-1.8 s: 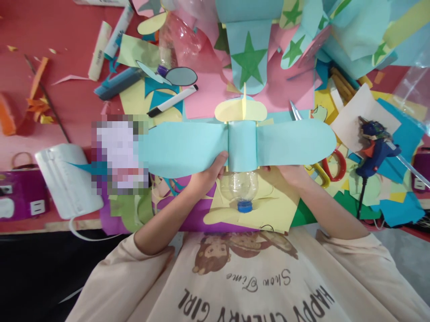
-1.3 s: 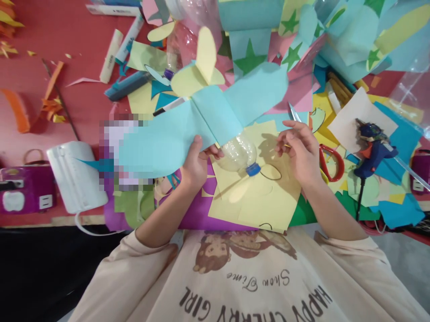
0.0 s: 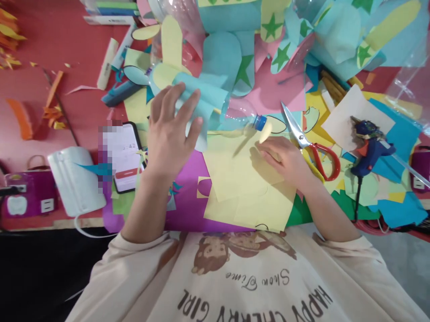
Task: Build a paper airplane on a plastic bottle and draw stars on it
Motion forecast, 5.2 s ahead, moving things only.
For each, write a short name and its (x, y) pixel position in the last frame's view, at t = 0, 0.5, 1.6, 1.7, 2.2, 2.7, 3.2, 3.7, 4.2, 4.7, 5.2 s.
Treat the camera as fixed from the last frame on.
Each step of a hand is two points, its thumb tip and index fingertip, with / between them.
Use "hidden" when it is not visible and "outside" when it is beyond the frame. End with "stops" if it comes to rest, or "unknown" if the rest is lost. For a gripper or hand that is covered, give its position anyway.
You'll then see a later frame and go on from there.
plastic bottle airplane with blue paper wings: (205, 98) (219, 94) (222, 89) stops
rectangular pale yellow paper sheet: (250, 163) (258, 160) (295, 188) (287, 193) (258, 200) (299, 148) (288, 153) (284, 147) stops
pale yellow paper sheet with notched corner: hidden hidden (221, 193) (221, 193) (221, 193) (247, 194) (246, 193) (193, 114) (217, 117) (227, 125) (244, 177)
left hand: (205, 120)/(202, 92) (226, 138)/(224, 115) (210, 127)/(222, 120) (218, 129)/(230, 128) (230, 169)/(236, 166) (229, 167)/(228, 173) (235, 168)/(227, 175) (155, 133)/(147, 132) (186, 142)/(182, 137) (180, 151)/(183, 143) (236, 191)/(247, 180)
right hand: (262, 152)/(254, 148) (276, 140)/(270, 139) (308, 153)/(306, 139) (295, 157)/(291, 147) (273, 172)/(268, 174) (334, 127)/(329, 118) (282, 164)/(277, 147) (275, 165)/(270, 146) (263, 136)/(262, 123) (268, 144)/(269, 140) (263, 170)/(262, 166)

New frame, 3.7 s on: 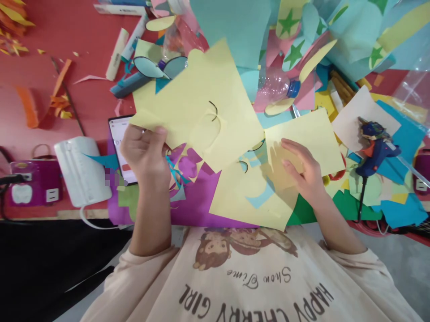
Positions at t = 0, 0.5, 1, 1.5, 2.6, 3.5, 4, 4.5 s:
pale yellow paper sheet with notched corner: (205, 107) (231, 110) (243, 118) (252, 172) (254, 180) (252, 165) (251, 171) (253, 173)
left hand: (167, 124)/(157, 123) (197, 135)/(192, 130) (193, 143)/(195, 136) (243, 187)/(254, 176) (250, 185)/(257, 174) (255, 193)/(261, 183) (251, 184)/(259, 176) (253, 183)/(252, 159)
right hand: (283, 162)/(279, 143) (273, 132)/(272, 119) (279, 139)/(279, 137) (270, 167)/(268, 163) (269, 171)/(257, 160) (271, 150)/(259, 150) (265, 172)/(254, 158) (262, 174)/(254, 157)

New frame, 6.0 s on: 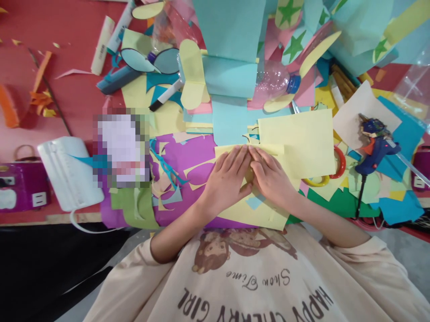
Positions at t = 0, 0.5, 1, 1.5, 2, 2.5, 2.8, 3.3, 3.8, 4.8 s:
rectangular pale yellow paper sheet: (297, 143) (297, 143) (297, 143) (297, 143) (297, 143) (297, 143) (285, 160) (278, 161) (257, 185) (257, 185)
pale yellow paper sheet with notched corner: (249, 170) (249, 170) (248, 170) (248, 167) (246, 169) (246, 174) (220, 168) (220, 143) (232, 130) (255, 136)
scissors with red and yellow handles: (339, 163) (339, 163) (339, 163) (339, 163) (339, 163) (339, 163) (339, 163) (339, 163) (339, 163) (316, 145)
left hand: (248, 179)/(252, 153) (248, 178)/(251, 154) (249, 180)/(243, 152) (237, 175)/(233, 148) (226, 167)/(228, 146) (229, 151)/(231, 151) (191, 148)/(192, 151) (190, 139)/(187, 140) (199, 137)/(191, 130) (236, 150)/(241, 144)
right hand: (256, 172)/(246, 165) (256, 170)/(247, 164) (257, 169)/(252, 165) (278, 168)/(272, 155) (279, 167)/(275, 152) (285, 173)/(290, 152) (274, 186)/(276, 162) (252, 191)/(245, 167) (253, 214)/(238, 157) (322, 154)/(321, 141)

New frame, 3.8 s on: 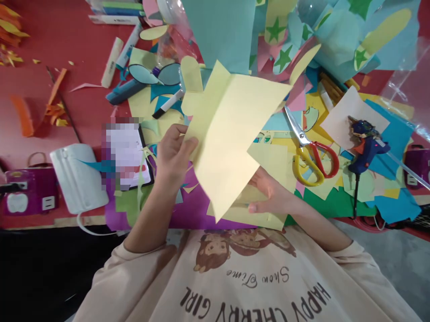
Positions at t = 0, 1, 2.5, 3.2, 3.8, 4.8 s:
pale yellow paper sheet with notched corner: (228, 134) (250, 139) (222, 113) (228, 117) stops
scissors with red and yellow handles: (306, 145) (308, 146) (301, 192) (287, 189) (285, 190) (285, 195)
left hand: (198, 141)/(191, 135) (233, 152)/(237, 147) (219, 144)/(220, 141) (223, 149)/(224, 143) (224, 150)/(224, 142) (228, 151)/(223, 155)
right hand: (248, 210)/(234, 158) (314, 154)/(313, 142) (302, 205)/(295, 196) (288, 198)/(281, 198) (286, 200)/(280, 198) (287, 205)/(280, 203)

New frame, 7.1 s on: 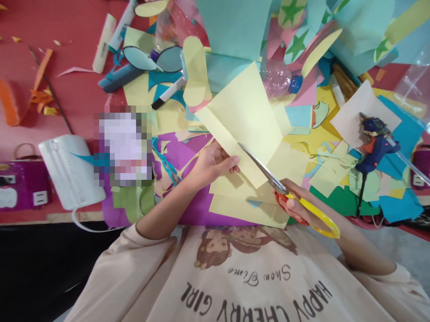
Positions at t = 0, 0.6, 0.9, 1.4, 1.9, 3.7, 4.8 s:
pale yellow paper sheet with notched corner: (245, 122) (249, 118) (259, 127) (290, 154) (289, 155) (276, 162) (252, 158)
scissors with red and yellow handles: (282, 190) (284, 189) (290, 195) (310, 196) (306, 185) (337, 153) (329, 152)
small folded yellow paper strip: hidden hidden hidden hidden hidden (242, 186) (203, 168)
left hand: (246, 159)/(236, 158) (246, 157)/(230, 126) (240, 151)/(231, 122) (248, 167)/(261, 136) (246, 173)/(263, 141) (239, 172)/(253, 144) (188, 110)/(167, 77)
right hand: (282, 200)/(277, 200) (277, 198)/(275, 195) (295, 213)/(283, 205) (316, 217)/(298, 204) (305, 197)/(295, 193) (327, 163)/(333, 146) (277, 111)/(273, 79)

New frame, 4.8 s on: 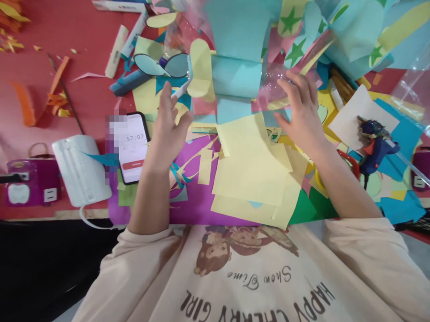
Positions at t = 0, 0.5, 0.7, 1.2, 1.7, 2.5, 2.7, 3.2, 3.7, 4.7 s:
plastic bottle airplane with blue paper wings: (236, 77) (247, 69) (242, 69) (240, 61) (251, 93) (258, 124) (259, 125) (258, 125) (259, 124) (261, 120)
dark blue hot glue gun: (378, 148) (378, 148) (378, 148) (378, 148) (378, 148) (378, 148) (380, 140) (398, 140) (386, 136) (326, 141)
left hand: (192, 112)/(174, 81) (206, 114)/(187, 67) unknown
right hand: (277, 113)/(273, 83) (277, 108)/(280, 68) (286, 100)/(289, 68) (315, 88)/(324, 50) (311, 91)/(312, 82) (365, 152)/(387, 156) (362, 153)/(379, 157) (382, 150)/(389, 156) (382, 144)/(376, 141) (311, 161)/(302, 165)

